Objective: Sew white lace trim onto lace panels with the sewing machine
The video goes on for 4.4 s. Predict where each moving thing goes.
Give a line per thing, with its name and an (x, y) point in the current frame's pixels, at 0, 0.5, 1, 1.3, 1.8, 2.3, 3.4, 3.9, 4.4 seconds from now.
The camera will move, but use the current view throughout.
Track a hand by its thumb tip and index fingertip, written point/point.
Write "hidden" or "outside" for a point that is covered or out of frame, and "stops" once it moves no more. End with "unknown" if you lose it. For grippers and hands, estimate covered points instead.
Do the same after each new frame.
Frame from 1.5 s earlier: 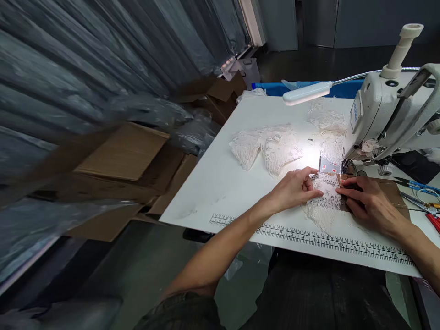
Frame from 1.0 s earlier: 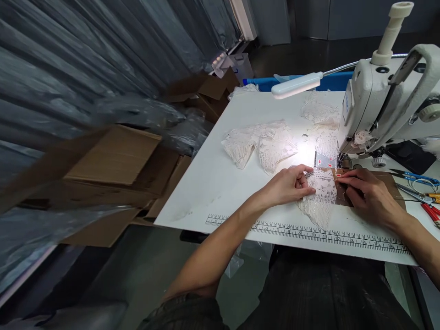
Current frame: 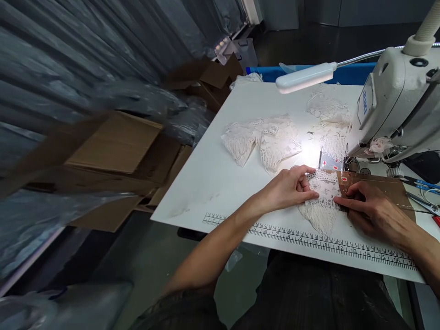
left hand: (320, 197)/(318, 174) (314, 192)/(317, 174) (312, 194)/(317, 174) (317, 192)/(318, 173) (336, 208)/(336, 192) (332, 195)/(330, 185) (339, 195)/(344, 170) (341, 189)/(342, 168) (341, 191)/(341, 168)
right hand: (350, 207)/(332, 201) (350, 206)/(331, 200) (349, 205)/(331, 199) (348, 203)/(331, 200) (350, 203)/(331, 199) (350, 202)/(332, 199) (339, 184)/(337, 187) (340, 186)/(337, 187) (339, 186)/(338, 191)

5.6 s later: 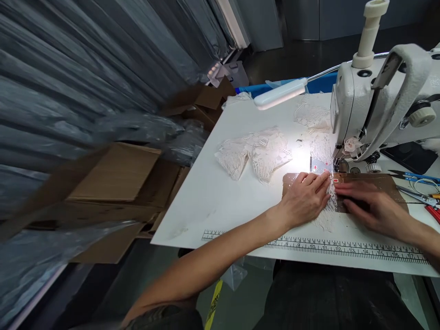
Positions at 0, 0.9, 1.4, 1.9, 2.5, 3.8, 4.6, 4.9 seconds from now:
white lace panel: (328, 202) (324, 192) (324, 191) (324, 190) (326, 192) (327, 185) (323, 186) (325, 180)
left hand: (329, 193)/(331, 180) (328, 181)/(330, 171) (328, 181)/(330, 170) (329, 182)/(332, 171) (330, 181)/(329, 181) (328, 199)/(326, 190) (318, 174)/(324, 172) (322, 188)/(332, 189)
right hand: (344, 199)/(328, 193) (343, 193)/(329, 185) (342, 191)/(328, 183) (341, 191)/(329, 183) (341, 191)/(329, 183) (349, 195)/(337, 186) (337, 203)/(324, 188) (339, 207)/(329, 203)

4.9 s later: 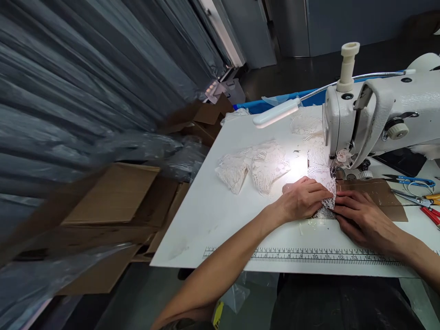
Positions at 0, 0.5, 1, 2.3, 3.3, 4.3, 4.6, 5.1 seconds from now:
left hand: (321, 196)/(331, 197) (324, 193)/(332, 197) (325, 195)/(328, 199) (326, 197)/(326, 197) (328, 189)/(328, 191) (332, 198)/(329, 201) (331, 200)/(329, 201) (329, 203)/(329, 205)
right hand: (339, 214)/(329, 210) (341, 216)/(326, 211) (343, 193)/(329, 187) (342, 190)/(331, 182) (346, 203)/(327, 195) (345, 191)/(332, 183) stops

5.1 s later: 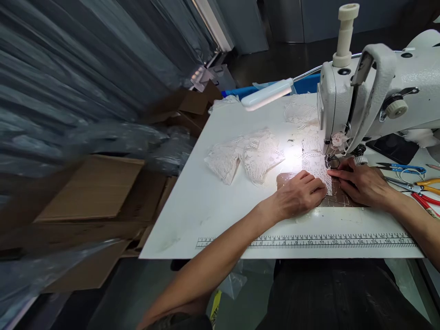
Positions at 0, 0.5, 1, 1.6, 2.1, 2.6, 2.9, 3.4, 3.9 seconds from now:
white lace panel: (318, 169) (317, 165) (314, 164) (313, 160) (312, 156) (309, 153) (310, 151) (309, 139) (310, 135)
left hand: (323, 191)/(323, 193) (326, 195)/(319, 194) (324, 192)/(320, 189) (323, 191)/(324, 179) (323, 187)/(324, 174) (325, 188)/(324, 167) (325, 189)/(324, 164) (316, 159)/(321, 155) (324, 145)/(324, 129)
right hand: (339, 180)/(327, 173) (339, 183)/(327, 179) (337, 178)/(325, 173) (338, 179)/(325, 170) (337, 181)/(325, 171) (350, 161)/(341, 169) (344, 167)/(340, 163) (342, 172)/(340, 166) (345, 170)/(338, 168)

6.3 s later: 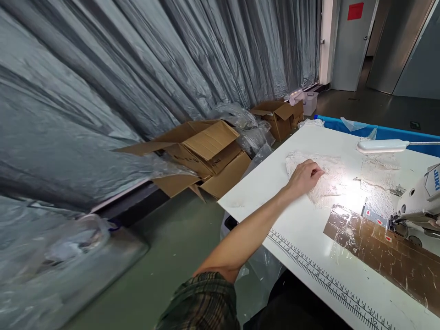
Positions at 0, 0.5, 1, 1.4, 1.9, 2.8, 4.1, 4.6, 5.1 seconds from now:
white lace panel: (322, 181) (335, 217) (325, 218) (372, 320) (393, 253) (396, 260) (363, 244) (363, 241) (360, 241)
left hand: (321, 171)/(319, 177) (338, 210)/(330, 215) (341, 196)/(339, 185) (353, 260)/(360, 247) (368, 229)/(366, 217) (378, 237)/(366, 239) (355, 232)/(359, 215) (362, 230)/(358, 208) (355, 227)/(357, 211)

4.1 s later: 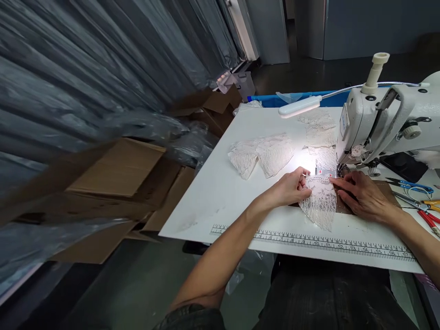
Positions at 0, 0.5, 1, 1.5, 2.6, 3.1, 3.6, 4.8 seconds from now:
white lace panel: (320, 199) (319, 196) (317, 198) (317, 200) (317, 200) (317, 200) (320, 202) (327, 193)
left hand: (310, 192)/(312, 177) (315, 188)/(310, 172) (310, 188)/(310, 175) (310, 190)/(311, 177) (308, 191)/(311, 177) (311, 190)/(311, 172) (326, 196)/(329, 186) (334, 184)/(335, 177)
right hand: (340, 190)/(328, 180) (343, 186)/(333, 176) (348, 185)/(335, 180) (343, 197)/(329, 193) (341, 203)/(327, 202) (342, 203)/(327, 202) (341, 204)/(326, 200) (347, 196)/(332, 190)

